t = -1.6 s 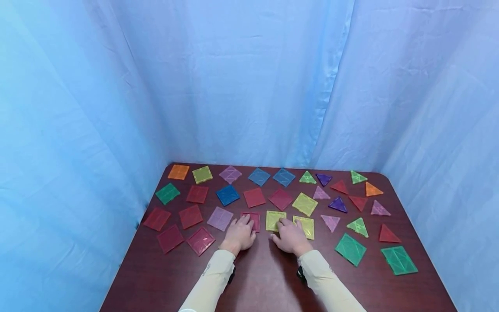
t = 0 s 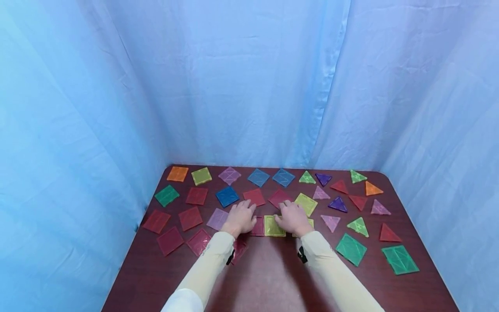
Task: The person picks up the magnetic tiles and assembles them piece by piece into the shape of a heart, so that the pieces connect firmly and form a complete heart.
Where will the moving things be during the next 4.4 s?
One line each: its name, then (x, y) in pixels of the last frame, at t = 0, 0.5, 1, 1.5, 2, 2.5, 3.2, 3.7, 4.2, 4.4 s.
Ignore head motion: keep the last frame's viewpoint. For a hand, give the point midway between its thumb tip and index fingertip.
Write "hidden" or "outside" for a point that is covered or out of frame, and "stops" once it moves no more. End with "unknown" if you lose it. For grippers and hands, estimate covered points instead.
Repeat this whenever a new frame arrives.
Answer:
left hand: (260, 211) (263, 204) (262, 210) (260, 210) (259, 212) (260, 214) (261, 216) (261, 219) (256, 220) (244, 216)
right hand: (281, 211) (279, 205) (277, 206) (275, 208) (272, 210) (272, 214) stops

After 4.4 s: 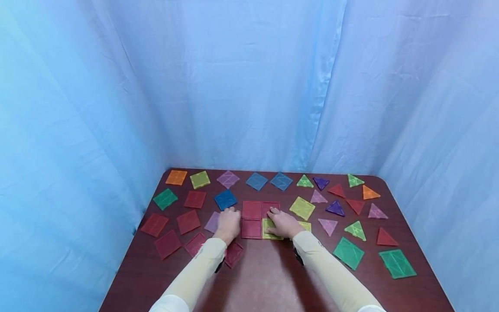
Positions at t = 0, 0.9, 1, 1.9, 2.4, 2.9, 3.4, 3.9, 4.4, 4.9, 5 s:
light purple square tile: (213, 223) (229, 216) (232, 210) (246, 201) (243, 199) stops
yellow square tile: (302, 208) (302, 208) (302, 208) (302, 208) (302, 208) (302, 208) (299, 207) (296, 206) (292, 206) (287, 201) (287, 201)
left hand: (242, 219) (235, 215) (239, 209) (252, 197) (247, 195) stops
right hand: (270, 221) (270, 221) (270, 221) (270, 221) (270, 220) (271, 219) (291, 201) (298, 207) (294, 204) (289, 199) (287, 200)

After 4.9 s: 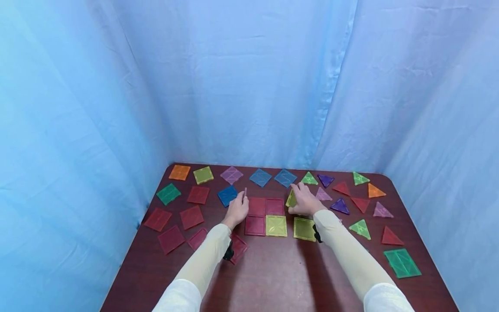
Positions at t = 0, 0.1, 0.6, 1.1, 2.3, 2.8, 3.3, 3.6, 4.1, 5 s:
crimson square tile: (238, 249) (238, 249) (238, 249) (238, 249) (238, 249) (240, 245) (242, 246) (243, 242) (245, 222) (260, 176)
left hand: (250, 193) (250, 193) (250, 193) (250, 194) (248, 197) (243, 237) (247, 245) (247, 249) (245, 221) (264, 175)

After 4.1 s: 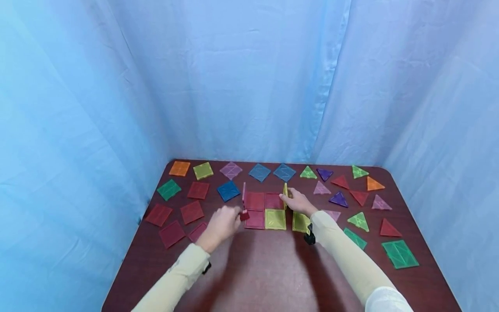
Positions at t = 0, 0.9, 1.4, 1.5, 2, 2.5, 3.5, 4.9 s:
crimson square tile: (243, 216) (259, 171) (261, 182) (261, 184) (258, 187) stops
yellow square tile: (300, 222) (300, 222) (300, 222) (300, 222) (300, 222) (300, 222) (302, 221) (297, 163)
left hand: (244, 215) (263, 170) (266, 180) (265, 181) (260, 179) (252, 183) stops
right hand: (287, 191) (287, 194) (287, 194) (287, 194) (287, 194) (287, 197) (305, 216) (304, 164)

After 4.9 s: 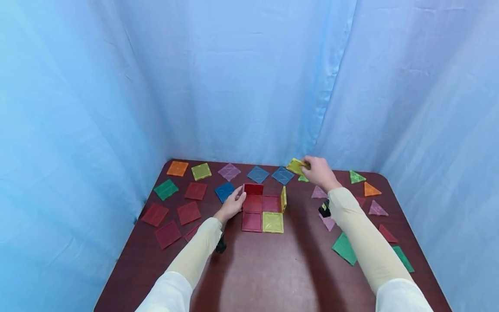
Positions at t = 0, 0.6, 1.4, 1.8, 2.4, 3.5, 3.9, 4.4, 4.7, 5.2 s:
yellow square tile: (297, 166) (274, 181) (271, 188) stops
red square tile: (189, 212) (189, 212) (189, 212) (189, 212) (189, 212) (194, 208) (196, 207) (221, 204) (230, 210) (240, 214)
left hand: (249, 189) (249, 189) (248, 189) (247, 190) (247, 191) (200, 207) (202, 206) (231, 203) (240, 208) (248, 206)
right hand: (304, 167) (280, 179) (278, 186) (278, 186) (278, 185) (286, 189) stops

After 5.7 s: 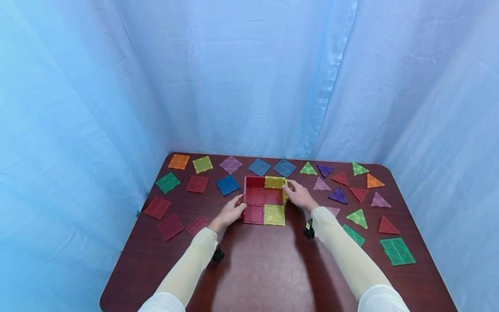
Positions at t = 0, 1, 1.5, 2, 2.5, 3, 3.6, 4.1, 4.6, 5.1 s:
green square tile: (355, 235) (355, 235) (355, 235) (347, 242) (344, 244) (300, 211) (290, 212) stops
right hand: (288, 182) (289, 182) (325, 200) (343, 233) (340, 238) (304, 203) (291, 203) stops

